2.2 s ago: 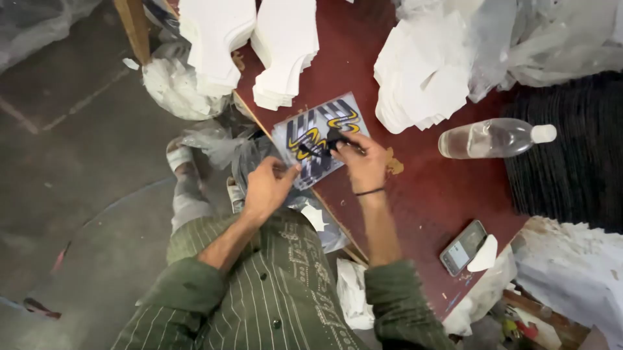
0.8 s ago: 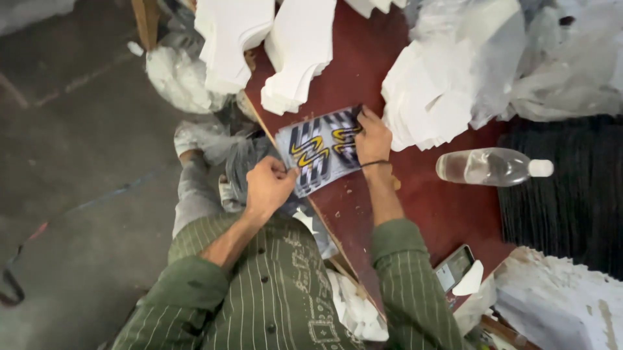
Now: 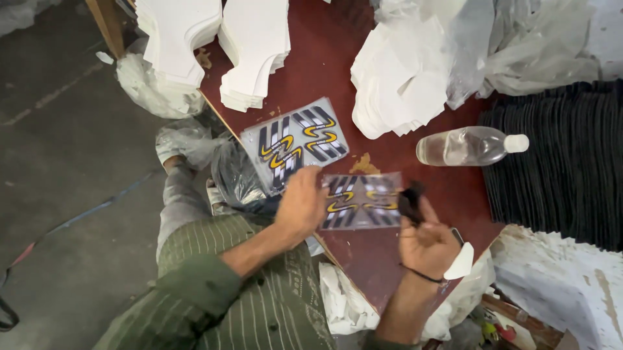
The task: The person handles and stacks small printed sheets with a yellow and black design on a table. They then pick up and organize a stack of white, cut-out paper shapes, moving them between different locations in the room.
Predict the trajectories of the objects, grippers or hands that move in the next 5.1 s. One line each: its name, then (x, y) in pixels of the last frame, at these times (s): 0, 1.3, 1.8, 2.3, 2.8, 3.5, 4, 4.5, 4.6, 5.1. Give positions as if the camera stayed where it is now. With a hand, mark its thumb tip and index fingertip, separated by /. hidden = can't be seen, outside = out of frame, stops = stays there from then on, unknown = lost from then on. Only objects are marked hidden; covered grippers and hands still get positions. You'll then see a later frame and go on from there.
small black cloth: (410, 203) (324, 130) (362, 160) (400, 190) (361, 204) (329, 153) (309, 119) (310, 217) (327, 228) hidden
yellow and black printed sheet: (295, 143) (300, 155) (304, 155) (277, 160) (333, 201) (333, 201) (333, 201) (333, 201) (333, 201) hidden
yellow and black printed sheet: hidden hidden hidden hidden (271, 141) (275, 152) (277, 160) (248, 154) (270, 144) (327, 205)
left hand: (324, 186)/(317, 168) (275, 178)/(260, 175) (276, 181)/(259, 174) (263, 160)/(261, 148) (268, 177)/(257, 162) (250, 181)/(221, 179) (247, 187)/(221, 174) (220, 153)/(224, 137) (229, 153)/(232, 137) (228, 175)/(207, 164)
right hand: (429, 223)/(421, 196) (330, 143)/(320, 130) (300, 159)/(290, 144) (398, 195)/(407, 181) (360, 208)/(365, 193) (294, 144)/(285, 131) (319, 129)/(313, 112) (318, 234)/(314, 219) (331, 236)/(330, 220) (313, 207)/(309, 189)

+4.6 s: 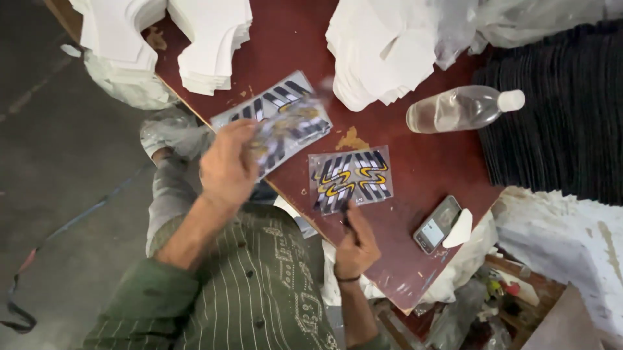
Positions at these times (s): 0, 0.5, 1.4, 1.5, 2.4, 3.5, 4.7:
small black cloth: (347, 216) hidden hidden hidden (403, 206) (189, 145) (373, 228)
yellow and black printed sheet: (284, 131) (344, 191) (344, 191) (344, 191) (344, 191) hidden hidden
yellow and black printed sheet: hidden (265, 130) (263, 139) (264, 140) (307, 174) (304, 203) hidden
yellow and black printed sheet: hidden hidden hidden hidden (208, 136) (217, 149) (305, 211)
left hand: (243, 144)/(247, 127) (242, 167)/(218, 156) (239, 172)/(219, 171) (241, 172)/(211, 163) (264, 170)/(257, 154) (205, 179)/(185, 175) (163, 146)/(164, 122)
right hand: (350, 223)/(349, 208) (332, 195)/(328, 177) (263, 119)/(253, 106) (271, 126)/(262, 112) (406, 223)/(411, 209) (208, 158)/(192, 149) (372, 237)/(381, 229)

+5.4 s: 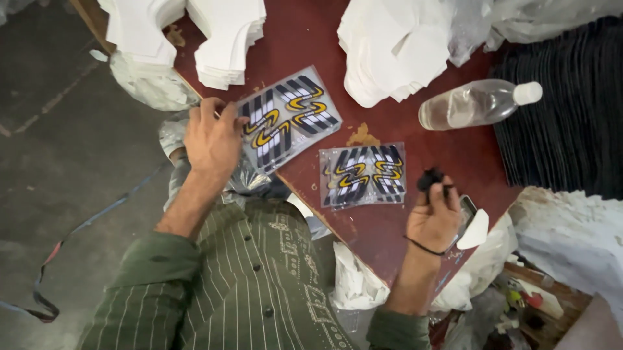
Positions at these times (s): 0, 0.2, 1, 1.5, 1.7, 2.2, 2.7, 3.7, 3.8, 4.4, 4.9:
small black cloth: (430, 181) (451, 196) (416, 200) (294, 151) (299, 148) hidden hidden (395, 126) (416, 136) hidden hidden
yellow and black printed sheet: (285, 118) (281, 118) (297, 119) (285, 136) (288, 135) (290, 138) (290, 142) (272, 134) (281, 126) (358, 168) (358, 168)
yellow and black printed sheet: hidden hidden hidden hidden hidden hidden hidden hidden (258, 127) (281, 120) (290, 127)
left hand: (245, 119)/(234, 111) (240, 118)/(225, 108) (328, 174)/(317, 158) (261, 169)/(251, 169) (268, 171)/(259, 171) (264, 165)/(259, 171) (270, 168)/(266, 175) (258, 167)/(257, 161) (263, 164)/(262, 157) (262, 163)/(246, 166) (269, 168)/(256, 171)
right hand: (435, 188)/(442, 179) (454, 199)/(470, 189) (427, 194)/(424, 189) (306, 172)/(296, 145) (310, 160)/(300, 145) (298, 191)/(294, 173) (307, 122)/(299, 111) (393, 138)/(401, 123) (415, 146)/(423, 129) (314, 167)/(305, 151) (303, 139)/(295, 125)

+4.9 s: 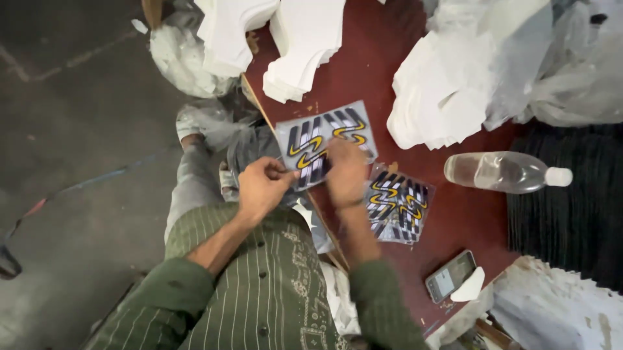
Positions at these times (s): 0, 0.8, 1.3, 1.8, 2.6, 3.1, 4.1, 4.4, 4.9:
small black cloth: hidden hidden (361, 174) (468, 230) hidden hidden (367, 185) (297, 177) (440, 236)
yellow and black printed sheet: (326, 143) (322, 147) (314, 145) (400, 179) (391, 215) (391, 215) (391, 215) (391, 215) hidden
yellow and black printed sheet: hidden hidden hidden (325, 134) (323, 148) (323, 153) (317, 151) (316, 146) (379, 190)
left hand: (295, 174)/(282, 173) (292, 173)/(284, 172) (282, 161)/(267, 161) (344, 168)/(343, 162) (287, 170)/(280, 165) (285, 178)/(280, 176) (285, 164)/(270, 163) (275, 161)/(268, 161) (343, 205)/(333, 195)
right hand: (337, 157)/(333, 142) (316, 156)/(310, 147) (362, 183)/(362, 170) (468, 239)/(483, 231) (329, 173)/(331, 154) (338, 129)/(333, 117) (371, 194)/(373, 173) (310, 196)/(300, 176) (438, 245)/(452, 235)

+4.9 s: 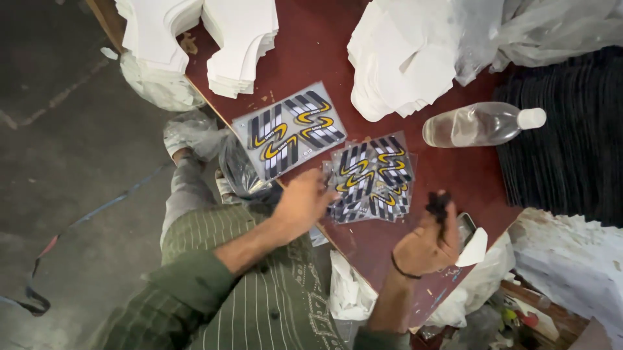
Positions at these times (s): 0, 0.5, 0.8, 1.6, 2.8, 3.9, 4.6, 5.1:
small black cloth: (438, 206) hidden hidden hidden (389, 169) hidden hidden hidden
yellow and black printed sheet: (289, 130) (297, 135) (299, 142) (300, 140) (358, 176) stops
yellow and black printed sheet: hidden hidden hidden hidden (294, 129) (288, 146) (285, 139) (265, 139)
left hand: (333, 191)/(322, 182) (267, 167)/(257, 167) (270, 169)/(262, 171) (273, 168)/(266, 171) (280, 169)/(268, 169) (270, 174)/(260, 174) (261, 166)/(262, 168) (242, 162)/(240, 164)
right hand: (438, 216)/(450, 203) (310, 144)/(303, 129) (316, 141)/(307, 125) (320, 168)/(315, 148) (390, 181)/(393, 159) (264, 157)/(255, 137) (281, 184)/(267, 174) (334, 195)/(320, 181)

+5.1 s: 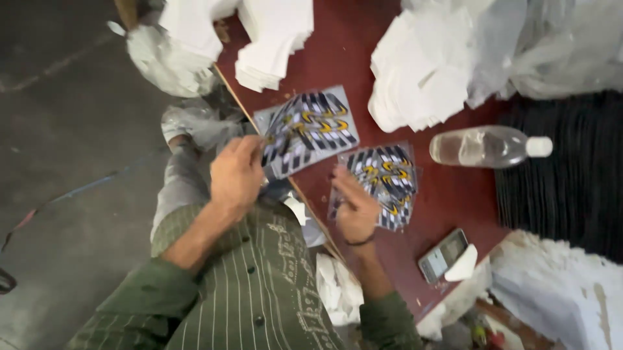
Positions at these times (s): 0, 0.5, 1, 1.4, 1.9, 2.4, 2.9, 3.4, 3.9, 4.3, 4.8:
small black cloth: hidden hidden hidden hidden hidden (413, 164) (411, 180) (383, 149) (358, 120) (339, 99) (493, 215)
yellow and black printed sheet: (297, 129) (386, 187) (386, 187) (386, 187) (386, 187) (386, 187) hidden hidden hidden hidden hidden
yellow and black printed sheet: hidden (314, 127) (310, 130) (312, 131) (309, 134) (306, 141) (384, 181) (384, 181) (384, 181) (384, 181) hidden
yellow and black printed sheet: hidden hidden hidden hidden hidden hidden (309, 126) (306, 125) (314, 135) (305, 132) (404, 165)
left hand: (261, 149)/(258, 152) (311, 181)/(301, 174) (282, 164)/(273, 163) (282, 163)/(275, 160) (280, 172)/(274, 174) (271, 149)/(273, 138) (288, 153)/(275, 147) (273, 159)/(267, 162) (277, 164)/(272, 166) (272, 162)/(265, 164) (364, 194)/(358, 185)
right hand: (346, 196)/(335, 180) (379, 200)/(376, 184) (332, 159)/(329, 134) (280, 170)/(268, 153) (341, 111)/(333, 94) (412, 177)/(419, 155) (414, 195)/(423, 171) (331, 148)/(331, 129) (301, 132)/(288, 116) (349, 116)/(343, 93) (483, 223)/(509, 211)

